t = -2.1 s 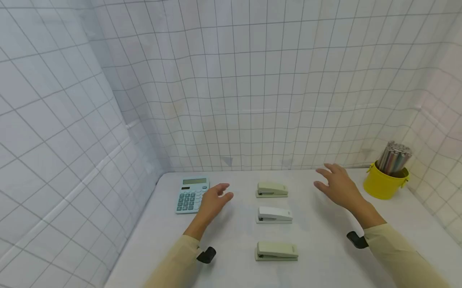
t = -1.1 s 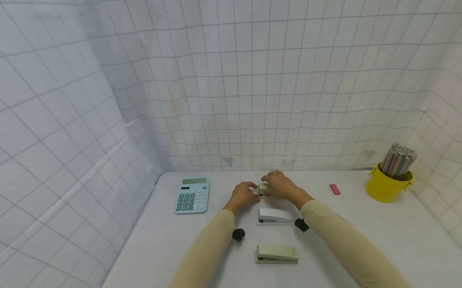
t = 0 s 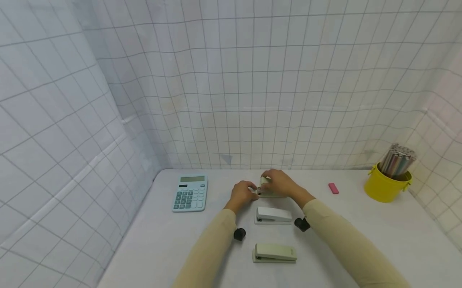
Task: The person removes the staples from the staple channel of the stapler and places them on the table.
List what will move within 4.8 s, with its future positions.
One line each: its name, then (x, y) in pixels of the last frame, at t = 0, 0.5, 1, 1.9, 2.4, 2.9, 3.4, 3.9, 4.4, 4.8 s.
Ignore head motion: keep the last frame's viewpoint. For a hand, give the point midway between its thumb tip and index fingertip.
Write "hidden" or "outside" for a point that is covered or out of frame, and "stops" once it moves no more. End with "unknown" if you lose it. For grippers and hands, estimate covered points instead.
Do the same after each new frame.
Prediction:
pale green stapler: (267, 190) (272, 191) (276, 191) (282, 191) (282, 191) (278, 193) (272, 195) stops
right hand: (254, 182) (265, 175) (280, 173) (303, 186) (291, 166) (263, 181) (259, 189) (258, 188) stops

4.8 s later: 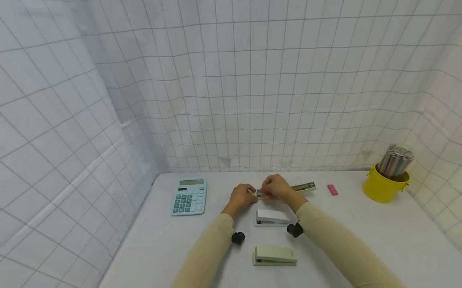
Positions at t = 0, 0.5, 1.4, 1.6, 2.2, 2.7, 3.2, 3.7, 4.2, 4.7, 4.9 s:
pale green stapler: (269, 197) (271, 196) (282, 193) stops
white stapler: (273, 218) (273, 218) (273, 218) (273, 218) (273, 218) (264, 217) (264, 215) (266, 214) (269, 216) (274, 216) (276, 217)
strip of silver staples: (261, 191) (262, 189) (304, 205) (306, 207) stops
left hand: (249, 196) (249, 196) (238, 212) (241, 217) (247, 220) (251, 222) stops
right hand: (255, 190) (257, 186) (299, 204) (301, 207) (296, 206) (252, 213) (250, 215) (251, 212) (258, 207) (270, 203) (275, 202)

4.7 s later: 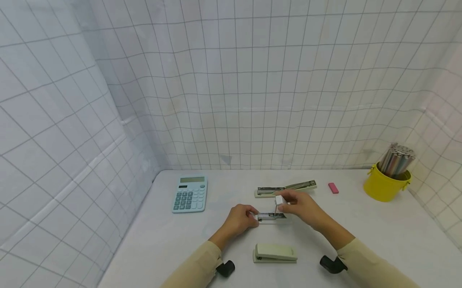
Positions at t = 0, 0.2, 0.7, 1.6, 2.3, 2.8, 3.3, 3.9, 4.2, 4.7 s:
white stapler: (274, 214) (276, 215) (281, 215) (282, 217) (281, 217) (281, 217) (296, 214) (296, 214) (283, 217) (285, 216)
strip of silver staples: (264, 215) (264, 215) (264, 215) (264, 215) (264, 215) (263, 215) (262, 213) (262, 212) (267, 207) (316, 203)
right hand: (270, 201) (275, 200) (292, 201) (280, 205) (260, 217) (261, 214) (256, 214) (252, 213) (260, 206) (310, 203)

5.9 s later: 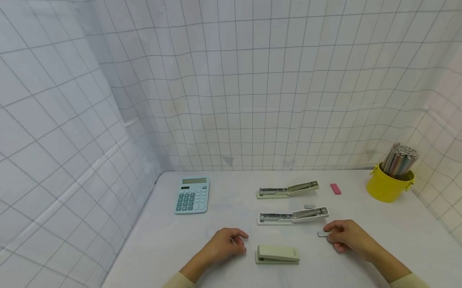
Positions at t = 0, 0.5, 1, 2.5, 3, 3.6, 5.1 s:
pale green stapler: (278, 254) (278, 254) (278, 254) (265, 252) (271, 250) (280, 254) (294, 255)
left hand: (239, 245) (243, 251) (251, 255) stops
right hand: (316, 234) (318, 223) (272, 224) (250, 255) (259, 246) (280, 241) (326, 252)

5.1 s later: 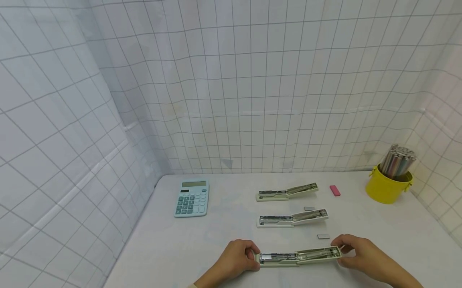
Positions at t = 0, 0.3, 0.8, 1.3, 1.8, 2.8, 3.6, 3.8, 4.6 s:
pale green stapler: (295, 258) (294, 258) (289, 259) (295, 257) (296, 257) (305, 256) (293, 258) (286, 259) (293, 258)
strip of silver staples: (266, 256) (266, 256) (266, 256) (266, 256) (265, 256) (263, 254) (272, 250) (287, 248) (329, 273)
right hand: (326, 254) (325, 246) (287, 253) (264, 261) (262, 258) (253, 254) (262, 250) (278, 246) (324, 272)

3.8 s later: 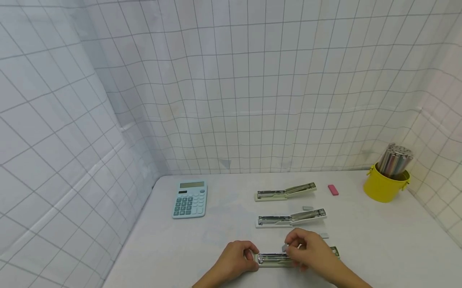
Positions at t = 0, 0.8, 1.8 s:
strip of silver staples: (286, 248) (328, 273) (328, 279)
right hand: (277, 247) (323, 272) (323, 279)

